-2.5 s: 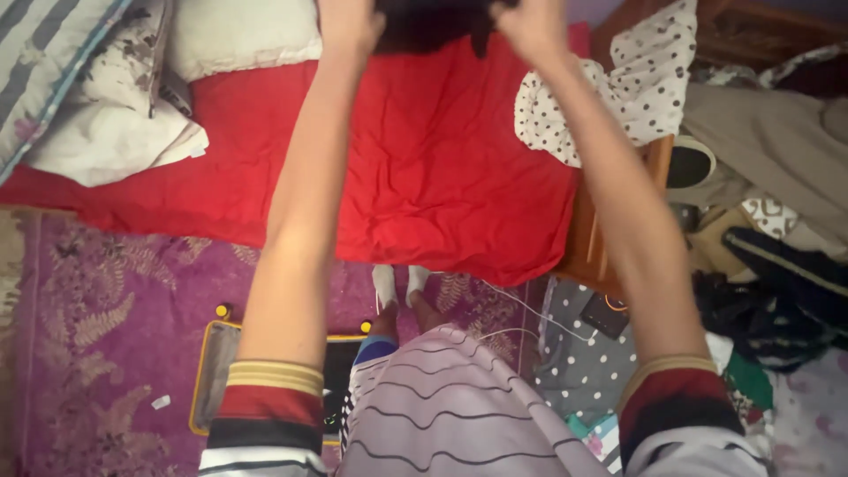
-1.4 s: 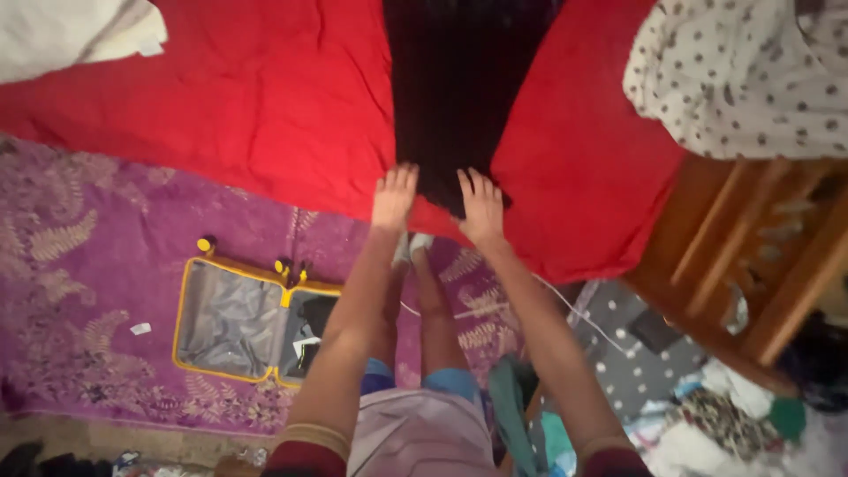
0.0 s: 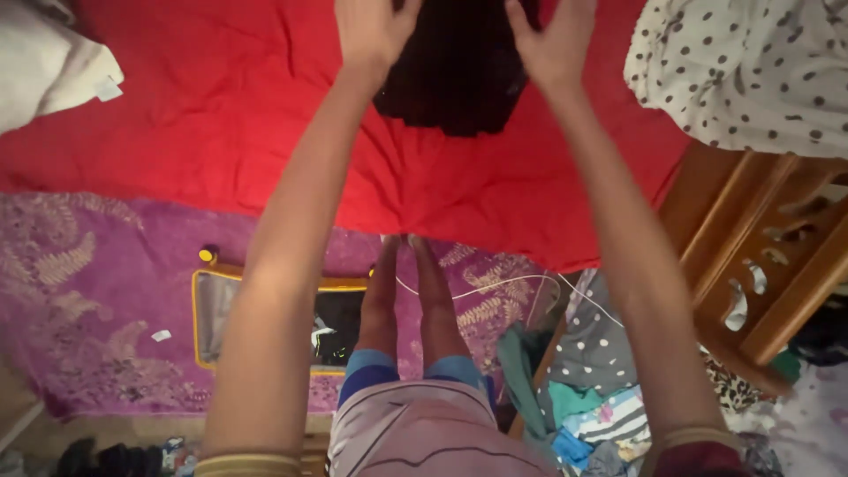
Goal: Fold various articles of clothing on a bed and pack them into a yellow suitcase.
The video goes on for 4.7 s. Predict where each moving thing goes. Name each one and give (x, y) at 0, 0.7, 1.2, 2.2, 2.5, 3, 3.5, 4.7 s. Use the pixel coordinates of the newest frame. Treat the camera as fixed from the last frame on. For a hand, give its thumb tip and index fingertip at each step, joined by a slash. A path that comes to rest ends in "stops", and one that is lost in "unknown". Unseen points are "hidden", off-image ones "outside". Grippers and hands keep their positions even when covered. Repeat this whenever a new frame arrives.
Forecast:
black garment: (453, 64) (444, 83) (448, 63) (447, 117) (455, 70) (449, 71) (455, 72) (395, 90)
right hand: (502, 20)/outside (482, 86)/(503, 86) (494, 100)/(501, 95) (506, 141)/(506, 145) (508, 55)/(564, 26) (471, 76)/(504, 47) (485, 69)/(512, 56) (416, 103)/(417, 103)

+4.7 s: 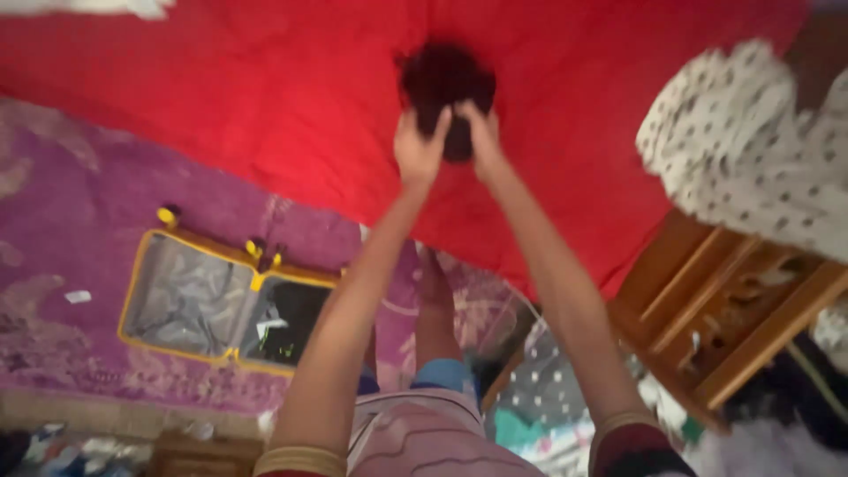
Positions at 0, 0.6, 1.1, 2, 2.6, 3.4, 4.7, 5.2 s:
black garment: (447, 87) (178, 296) (164, 459) (242, 404) (258, 334) (259, 323) hidden hidden
left hand: (449, 111)/(429, 111) (191, 309)/(216, 296) (155, 456)/(183, 428) (239, 410)/(252, 395) (253, 346)/(269, 336) (246, 336)/(259, 322) outside outside
right hand: (463, 105)/(459, 106) (201, 305)/(193, 282) (137, 473)/(143, 440) (231, 396)/(229, 388) (244, 339)/(233, 341) (263, 317)/(255, 317) outside outside

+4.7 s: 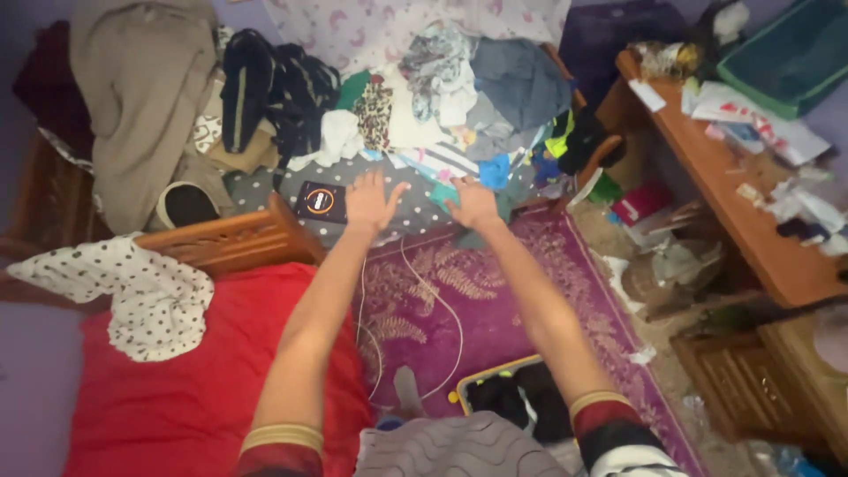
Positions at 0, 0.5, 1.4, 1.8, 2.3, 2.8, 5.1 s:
white shirt: (339, 135) (339, 135) (339, 135) (339, 135) (339, 135) (339, 124) (205, 271)
left hand: (407, 185)/(381, 167) (373, 135)/(351, 133) (366, 66)/(350, 71) (349, 54)/(336, 57) (358, 70)/(347, 75) (355, 110)/(341, 98) unknown
right hand: (445, 206)/(454, 181) (427, 152)/(435, 130) (404, 81)/(406, 67) (382, 68)/(384, 57) (379, 73)/(380, 62) (376, 90)/(376, 83) (136, 188)/(120, 187)

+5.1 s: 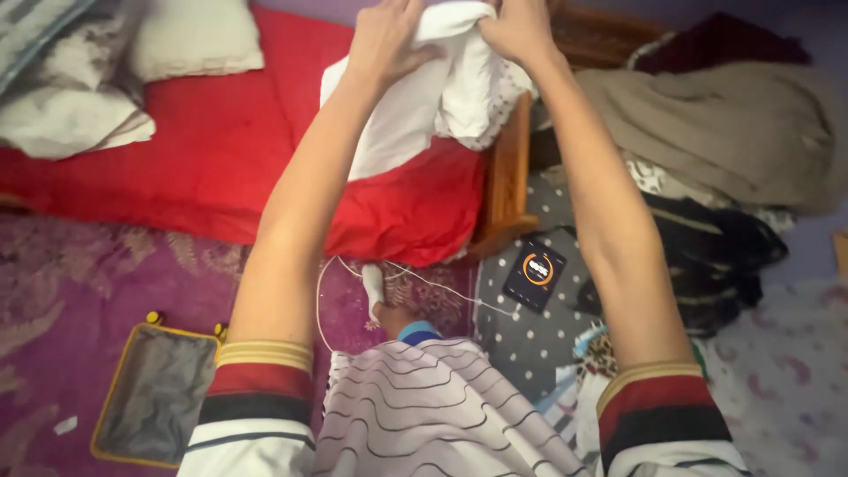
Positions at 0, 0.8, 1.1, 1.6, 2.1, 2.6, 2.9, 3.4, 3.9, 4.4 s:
white shirt: (417, 90) (334, 49) (310, 28) (267, 31) (255, 52) (287, 44) (286, 40) outside outside (305, 115)
right hand: (484, 18)/(490, 5) outside outside (343, 2)/outside outside outside outside outside outside (335, 146)/(332, 130)

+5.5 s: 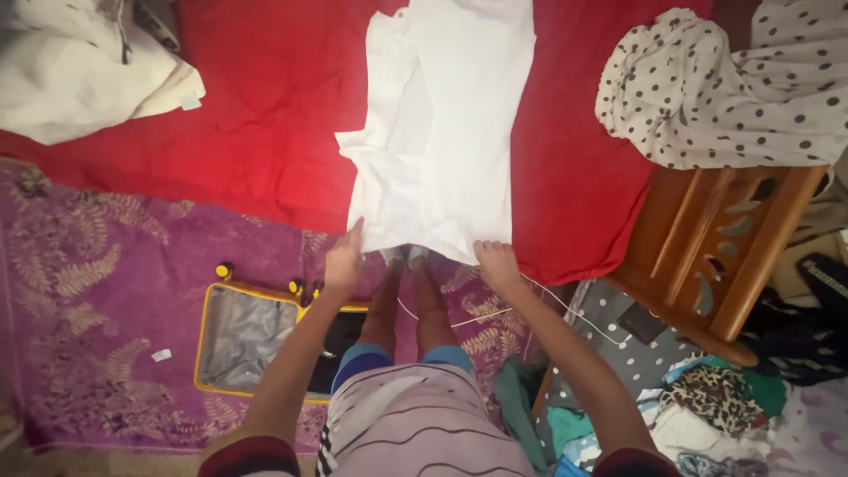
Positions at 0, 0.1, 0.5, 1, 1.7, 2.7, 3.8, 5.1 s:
white shirt: (440, 135) (438, 139) (440, 138) (456, 68) (452, 94) (444, 158) (431, 136) (424, 130)
left hand: (359, 254)/(361, 219) (356, 266)/(357, 231) (356, 251)/(357, 223) (389, 18)/outside (401, 122)/(402, 87) (388, 209)/(398, 192) (411, 148)/(397, 116) (370, 152)/(354, 139)
right hand: (485, 259)/(480, 251) (486, 265)/(480, 256) (491, 262)/(488, 246) (545, 64)/(558, 21) (488, 128)/(507, 127) (507, 208)/(521, 199) (487, 137)/(504, 133) (405, 170)/(404, 131)

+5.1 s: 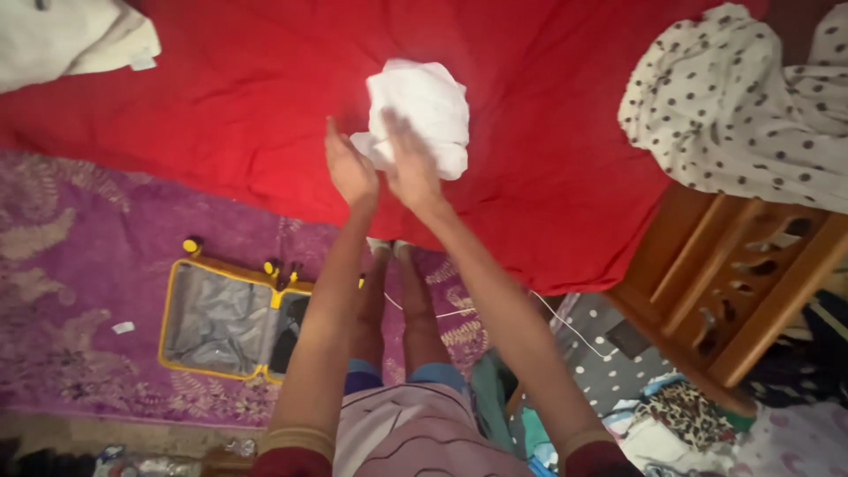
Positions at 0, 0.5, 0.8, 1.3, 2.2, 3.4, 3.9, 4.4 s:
white shirt: (421, 117) (414, 112) (425, 132) (295, 226) outside (251, 413) (287, 315) (313, 334)
left hand: (355, 135)/(337, 117) (403, 126)/(365, 120) (408, 154)/(378, 146) (292, 252)/(304, 227) outside (261, 417)/(280, 407) (298, 307)/(311, 308) (323, 321)/(332, 323)
right hand: (396, 162)/(397, 116) (441, 117)/(457, 121) (438, 149)/(445, 133) (322, 227)/(313, 206) outside (245, 408)/(229, 401) (283, 309)/(265, 312) (310, 329)/(293, 336)

